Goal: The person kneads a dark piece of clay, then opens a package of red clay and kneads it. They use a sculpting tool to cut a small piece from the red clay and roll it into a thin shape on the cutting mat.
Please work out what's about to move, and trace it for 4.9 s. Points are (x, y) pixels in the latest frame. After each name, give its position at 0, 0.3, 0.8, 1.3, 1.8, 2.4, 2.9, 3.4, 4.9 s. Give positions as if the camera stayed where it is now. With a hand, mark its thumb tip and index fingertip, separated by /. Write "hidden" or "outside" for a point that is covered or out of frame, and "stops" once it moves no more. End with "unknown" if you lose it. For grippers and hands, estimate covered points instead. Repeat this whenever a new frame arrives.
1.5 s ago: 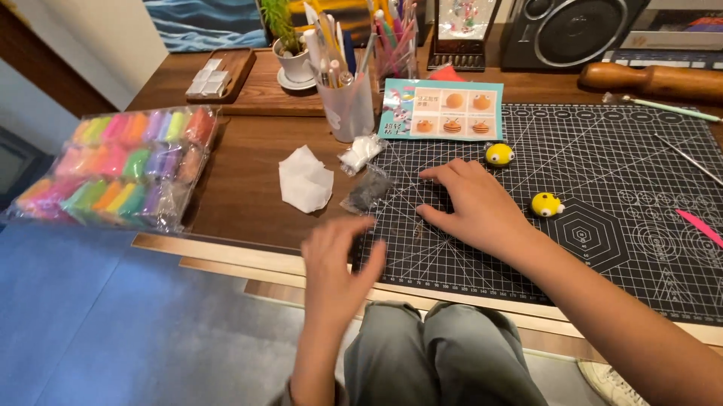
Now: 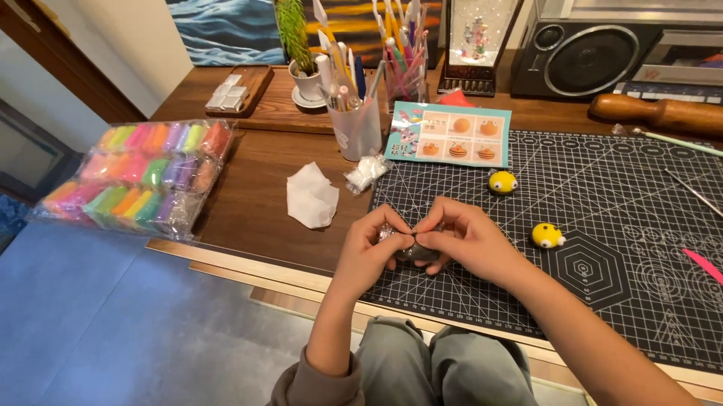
black clay in clear wrapper: (413, 247) (415, 236) (418, 233) (412, 233) (412, 233) (414, 234) (412, 234) (417, 241) (420, 221)
left hand: (410, 237)/(408, 232) (404, 228)/(404, 227) (418, 235)/(405, 226) (419, 235)/(409, 214) (422, 236)/(406, 205) (419, 237)/(407, 207) (423, 237)/(405, 205) (416, 225)/(407, 210) (395, 188)/(373, 175)
right hand: (419, 240)/(418, 233) (416, 253)/(419, 223) (420, 244)/(421, 230) (421, 253)/(423, 224) (422, 248)/(422, 225) (424, 251)/(426, 230) (425, 250)/(423, 228) (415, 257)/(415, 232) (441, 213)/(433, 218)

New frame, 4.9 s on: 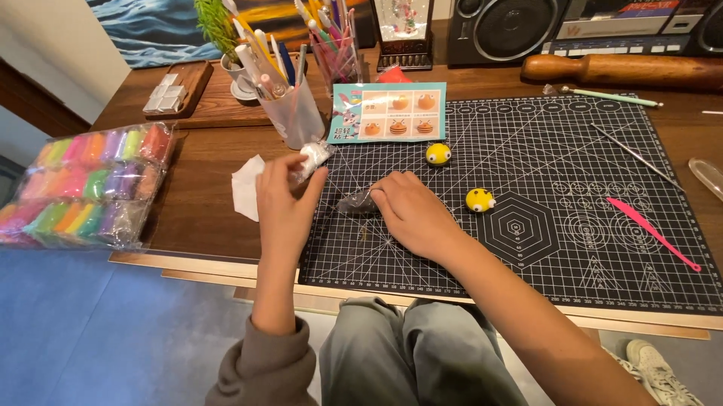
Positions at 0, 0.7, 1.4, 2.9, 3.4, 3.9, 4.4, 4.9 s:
black clay in clear wrapper: (359, 202) (375, 169) (368, 180) (343, 164) (345, 161) (337, 164) stops
white clay in clear wrapper: (313, 158) (359, 199) (363, 207) (321, 156) (323, 152) (321, 158) (309, 170) (309, 170)
red clay packet: (392, 76) (392, 76) (392, 76) (392, 76) (391, 63) (459, 132) (476, 344) outside
left hand: (328, 172)/(306, 162) (359, 217)/(350, 189) (363, 219)/(356, 196) (330, 176)/(326, 164) (331, 173)/(325, 161) (335, 180)/(317, 153) (457, 401)/(431, 308) outside/(430, 396)
right hand: (375, 191)/(373, 197) (402, 165)/(383, 168) (394, 173)/(377, 178) (413, 56)/(436, 77) (391, 77)/(402, 61) (453, 156)/(449, 120) (471, 370)/(485, 291) outside

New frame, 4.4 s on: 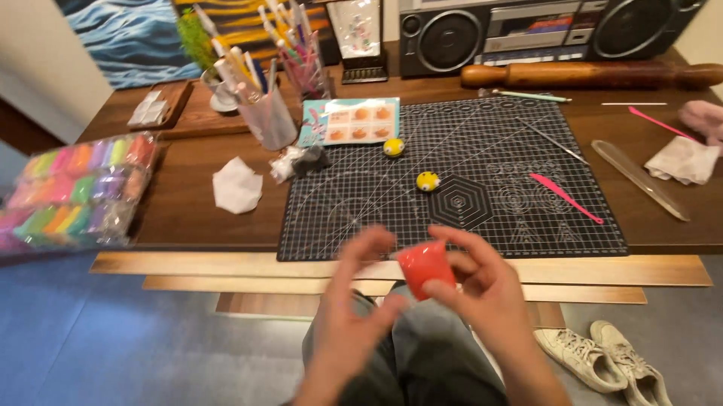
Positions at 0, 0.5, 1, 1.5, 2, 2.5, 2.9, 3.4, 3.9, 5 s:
red clay packet: (426, 268) (383, 319) (402, 405) outside outside outside outside (484, 303) (423, 187) (410, 199)
left hand: (406, 295)/(386, 237) (377, 321)/(391, 309) outside/(421, 393) outside/(405, 383) outside outside outside (508, 327)/(488, 287) (428, 201)/(419, 168) (416, 208)/(429, 183)
right hand: (423, 287)/(432, 230) (401, 331)/(388, 330) outside outside outside outside outside (505, 308)/(493, 291) (437, 199)/(438, 179) (436, 195)/(431, 192)

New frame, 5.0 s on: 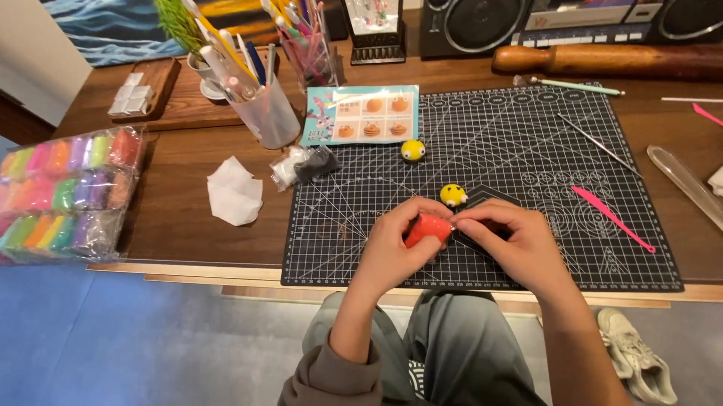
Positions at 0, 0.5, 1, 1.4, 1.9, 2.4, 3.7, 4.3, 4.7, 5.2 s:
red clay packet: (428, 230) (430, 241) (442, 292) (449, 311) (467, 320) (445, 292) (458, 302) (441, 297) (445, 307) (448, 305)
left hand: (434, 239)/(451, 212) (448, 236)/(449, 231) (456, 276)/(448, 263) (455, 301)/(451, 269) (475, 308)/(467, 278) (447, 287)/(433, 264) (476, 310)/(461, 281) (453, 304)/(443, 281) (455, 312)/(448, 289) (464, 310)/(456, 286)
right hand: (458, 224)/(452, 219) (455, 226)/(450, 231) (469, 272)/(468, 272) (488, 297)/(480, 284) (491, 292)/(488, 284) (478, 316)/(463, 274) (476, 286)/(483, 295) (469, 288)/(470, 279) (468, 287)/(465, 295) (465, 288)/(467, 288)

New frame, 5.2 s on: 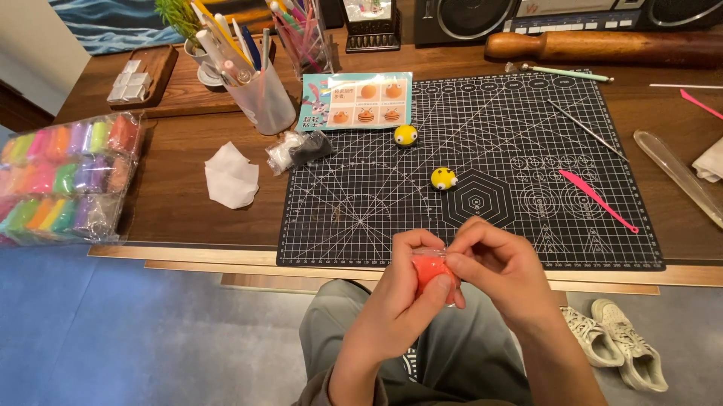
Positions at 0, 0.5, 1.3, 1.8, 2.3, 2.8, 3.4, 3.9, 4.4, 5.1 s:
red clay packet: (433, 274) (431, 269) (411, 277) (416, 293) (411, 289) (436, 293) (452, 281) (452, 256) (465, 265) (447, 255)
left hand: (446, 277)/(440, 256) (440, 269)/(436, 250) (422, 260)/(424, 265) (423, 262)/(424, 270) (423, 264)/(423, 274) (450, 269)/(448, 282) (465, 259)/(472, 270) (470, 243)/(471, 244) (473, 238)/(476, 247) (466, 237)/(461, 245)
right hand: (450, 260)/(452, 259) (455, 248)/(454, 254) (441, 258)/(436, 267) (437, 263)/(435, 269) (434, 269)/(431, 265) (462, 275)/(461, 280) (473, 257)/(475, 269) (476, 253)/(483, 244) (489, 249)/(491, 248) (482, 234)/(480, 243)

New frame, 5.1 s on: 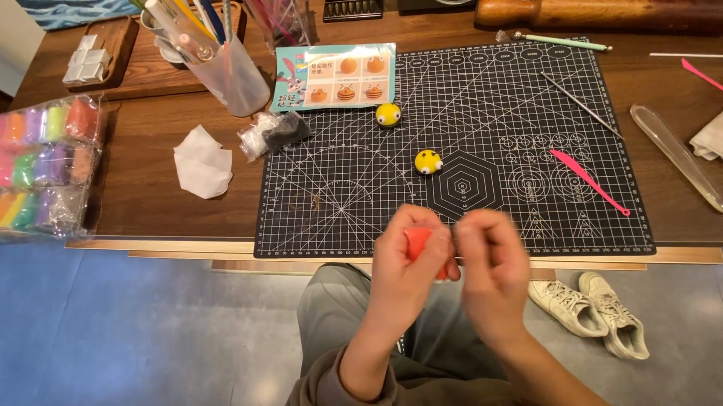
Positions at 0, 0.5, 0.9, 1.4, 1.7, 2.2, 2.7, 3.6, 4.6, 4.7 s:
red clay packet: (425, 249) (390, 252) (398, 253) (372, 249) (336, 263) (346, 297) (375, 297) (346, 278) (259, 337) (248, 342)
pink plastic sculpting knife: (590, 182) (590, 182) (590, 182) (590, 182) (590, 182) (586, 176) (583, 191) (585, 172) (538, 201) (538, 201)
left hand: (445, 230)/(440, 237) (403, 257)/(394, 227) (415, 271)/(397, 222) (370, 254)/(369, 211) (334, 262)/(341, 225) (346, 294)/(355, 258) (376, 296)/(383, 259) (350, 277)/(348, 258) (272, 335)/(260, 316) (260, 338)/(248, 321)
right hand: (462, 226)/(460, 236) (488, 108)/(485, 109) (466, 114)/(481, 127) (621, 148)/(614, 152) (653, 211)/(653, 201) (600, 198)/(606, 190) (605, 202)/(607, 201) (605, 180)/(601, 188) (206, 34)/(183, 11) (226, 45)/(201, 24)

